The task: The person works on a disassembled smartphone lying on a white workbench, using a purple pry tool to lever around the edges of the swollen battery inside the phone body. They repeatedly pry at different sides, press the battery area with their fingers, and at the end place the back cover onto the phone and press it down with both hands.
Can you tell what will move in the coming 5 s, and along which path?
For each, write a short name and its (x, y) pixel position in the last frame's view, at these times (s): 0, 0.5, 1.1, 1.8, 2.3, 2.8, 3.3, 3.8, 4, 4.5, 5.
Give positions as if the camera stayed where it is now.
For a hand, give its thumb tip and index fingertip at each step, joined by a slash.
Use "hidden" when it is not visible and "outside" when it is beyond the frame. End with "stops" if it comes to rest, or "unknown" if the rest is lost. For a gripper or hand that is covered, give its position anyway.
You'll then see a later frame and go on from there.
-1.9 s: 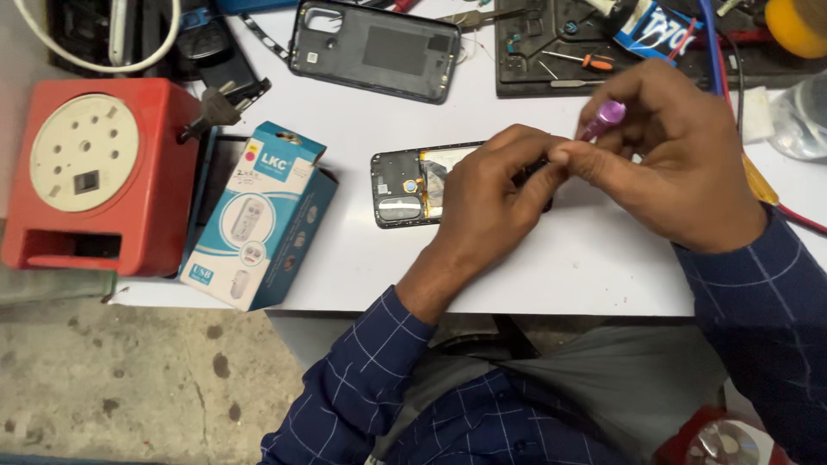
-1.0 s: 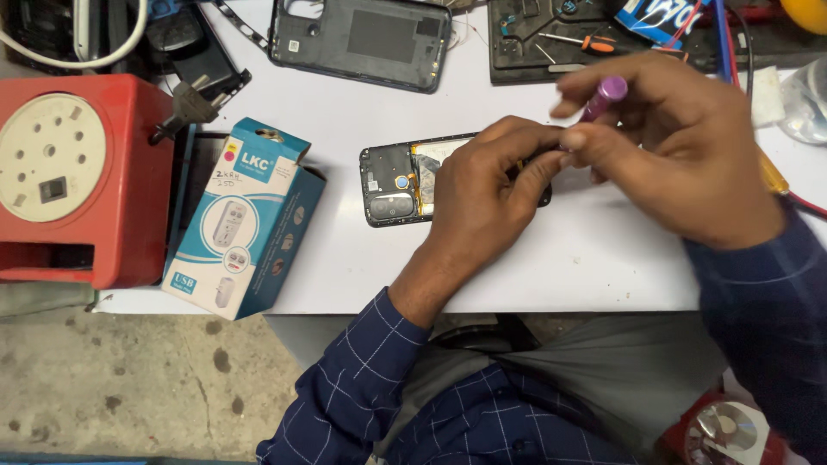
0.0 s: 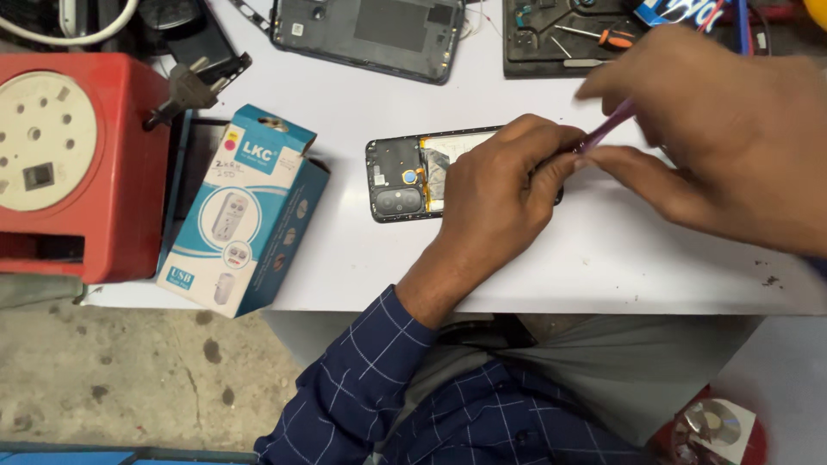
purple precision screwdriver: (605, 128) hidden hidden hidden hidden (464, 70) (388, 49) (380, 63) (380, 62) (381, 61) (399, 20)
left hand: (580, 157)/(581, 142) (573, 183)/(571, 157) (547, 206)/(550, 170) (554, 262)/(547, 250) (563, 268)/(552, 251) (567, 259)/(556, 241) (570, 256)/(557, 238) (569, 254)/(555, 238) (568, 253)/(554, 237) (564, 250)/(552, 236) (561, 250)/(547, 237)
right hand: (604, 160)/(600, 101) (623, 167)/(629, 155) (620, 149)/(599, 131) (626, 171)/(621, 153) (617, 183)/(619, 168) (466, 76)/(449, 47) (370, 62)/(360, 45) (370, 76)/(357, 48) (371, 68)/(358, 39) (368, 65)/(361, 37) (358, 36)/(362, 19)

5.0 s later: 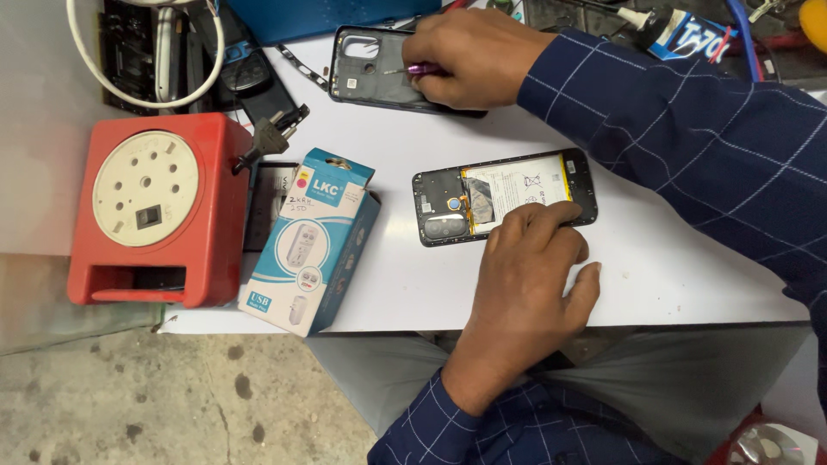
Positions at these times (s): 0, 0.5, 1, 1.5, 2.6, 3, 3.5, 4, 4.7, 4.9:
purple precision screwdriver: (428, 68) (439, 57) (632, 133) (650, 171) (658, 192) (660, 203) (643, 227) (678, 166) (705, 112) (677, 110)
left hand: (593, 269)/(578, 257) (587, 268)/(573, 255) (591, 277)/(576, 264) (591, 281)/(572, 274) (606, 287)/(590, 274) (608, 287)/(593, 273) (605, 283)/(589, 264) (594, 274)/(580, 261) (539, 164)/(532, 126) (543, 180)/(537, 147)
right hand: (392, 84)/(395, 70) (397, 69)/(416, 65) (598, 143)/(601, 130) (621, 177)/(625, 170) (621, 197)/(619, 182) (626, 195)/(618, 174) (632, 223)/(604, 188) (659, 179)/(662, 149) (658, 121)/(639, 103) (645, 133)/(626, 130)

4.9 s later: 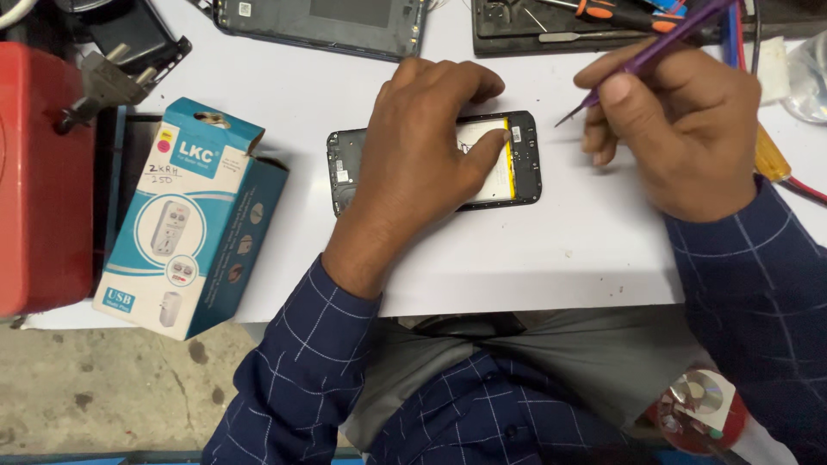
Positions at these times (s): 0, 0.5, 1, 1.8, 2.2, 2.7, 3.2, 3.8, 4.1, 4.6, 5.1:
purple precision screwdriver: (647, 56) (638, 89) (647, 94) (585, 63) (606, 57) (591, 97) (576, 112) (571, 121) (565, 126) (561, 130) (560, 133)
left hand: (497, 137)/(490, 97) (504, 141)/(495, 103) (506, 138)/(498, 102) (595, 92)/(581, 63) (601, 96)/(595, 71) (514, 114)/(540, 33) (514, 125)/(521, 95) (515, 130)/(520, 102) (514, 131)/(522, 107) stops
right hand: (609, 83)/(590, 79) (580, 123)/(572, 116) (579, 125)/(575, 120) (533, 120)/(553, 107) (650, 81)/(648, 41) (613, 70)/(665, 87) (601, 114)/(597, 87) (609, 109)/(594, 84) (621, 112)/(651, 96) (611, 116)/(620, 101) (604, 122)/(617, 106)

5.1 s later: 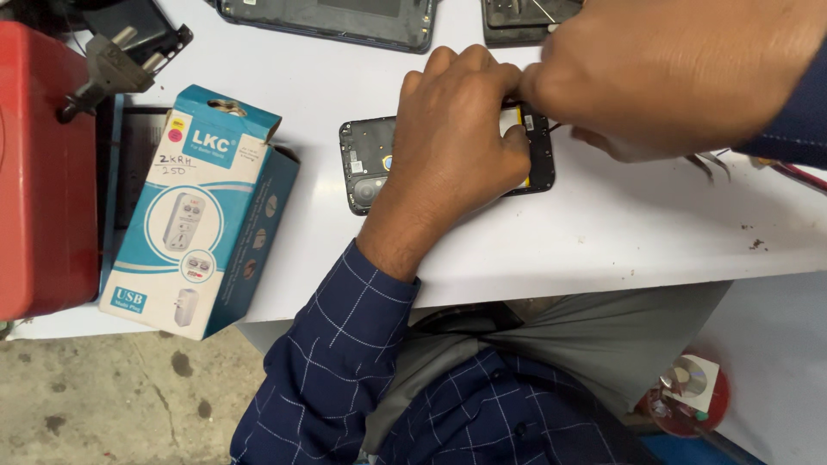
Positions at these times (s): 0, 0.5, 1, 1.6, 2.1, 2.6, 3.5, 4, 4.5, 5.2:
purple precision screwdriver: (556, 127) (556, 126) (557, 126) (556, 122) (556, 118) outside (344, 40) outside (624, 169) (606, 122)
left hand: (509, 132)/(518, 102) (512, 135)/(521, 102) (508, 134)/(518, 101) (511, 133)/(521, 103) (514, 129)/(519, 99) (510, 113)/(495, 107) (518, 115)/(500, 110) (509, 113)/(493, 85) (493, 179)/(476, 89) (498, 193)/(472, 113)
right hand: (598, 115)/(610, 100) (627, 111)/(628, 102) (611, 101)/(595, 93) (618, 108)/(623, 100) (587, 116)/(623, 80) (476, 4)/outside (359, 45)/(354, 21) (489, 11)/(503, 5) (594, 174)/(593, 162) (571, 131)/(569, 117)

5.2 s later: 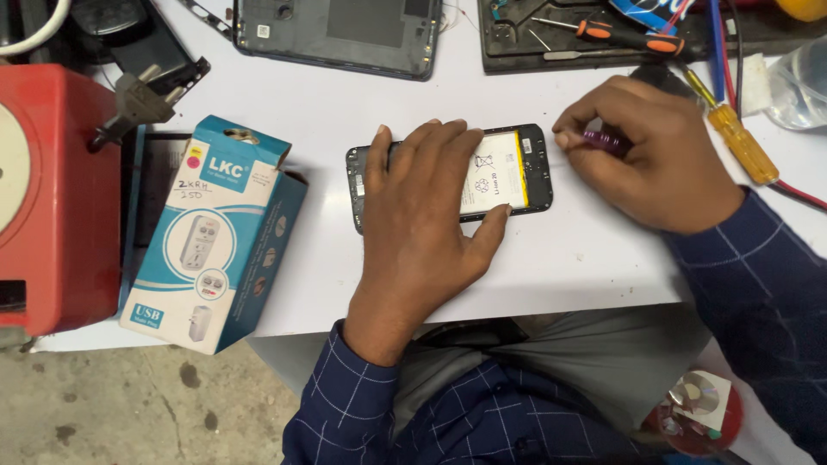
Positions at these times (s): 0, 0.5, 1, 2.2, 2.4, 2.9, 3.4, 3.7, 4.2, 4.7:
purple precision screwdriver: (605, 141) (600, 123) (592, 129) (592, 114) (585, 116) (622, 90) (602, 35) (646, 57) (627, 72) (613, 75)
right hand: (571, 149)/(568, 135) (561, 135)/(563, 119) (570, 140)/(562, 120) (555, 132)/(555, 111) (550, 133)/(552, 111) (590, 104)/(616, 70) (618, 54)/(622, 18) (613, 54)/(608, 25) (606, 79)/(592, 83) (591, 86)/(583, 87)

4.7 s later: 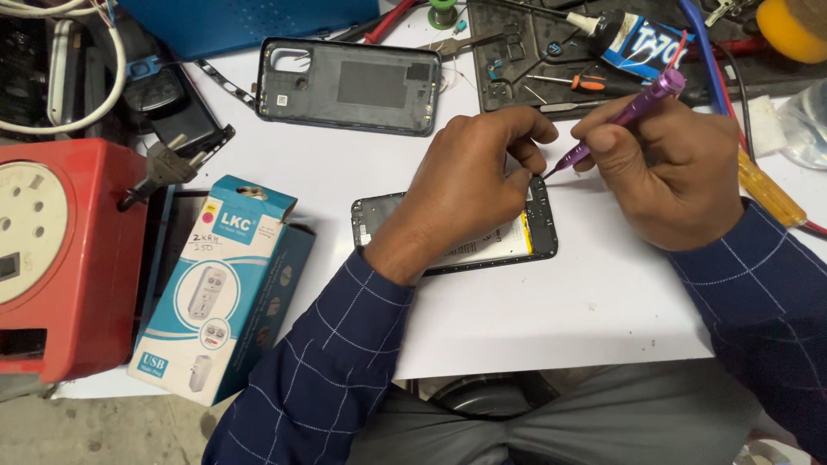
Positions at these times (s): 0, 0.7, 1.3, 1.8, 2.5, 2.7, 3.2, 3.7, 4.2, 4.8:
purple precision screwdriver: (618, 123) (606, 130) (601, 107) (620, 113) (593, 141) (585, 151) (571, 162) stops
left hand: (520, 169)/(547, 136) (567, 176)/(567, 152) (567, 166)/(566, 142) (572, 164)/(572, 136) (523, 178)/(528, 154) (523, 177)/(528, 166) (523, 179)/(529, 169) stops
right hand: (595, 134)/(590, 135) (559, 151)/(589, 142) (572, 134)/(581, 121) (569, 135)/(594, 87) (614, 154)/(602, 126) (619, 146)/(612, 124) (620, 154)/(655, 129) (624, 143)/(657, 130) (641, 140)/(635, 143) (612, 152)/(637, 141)

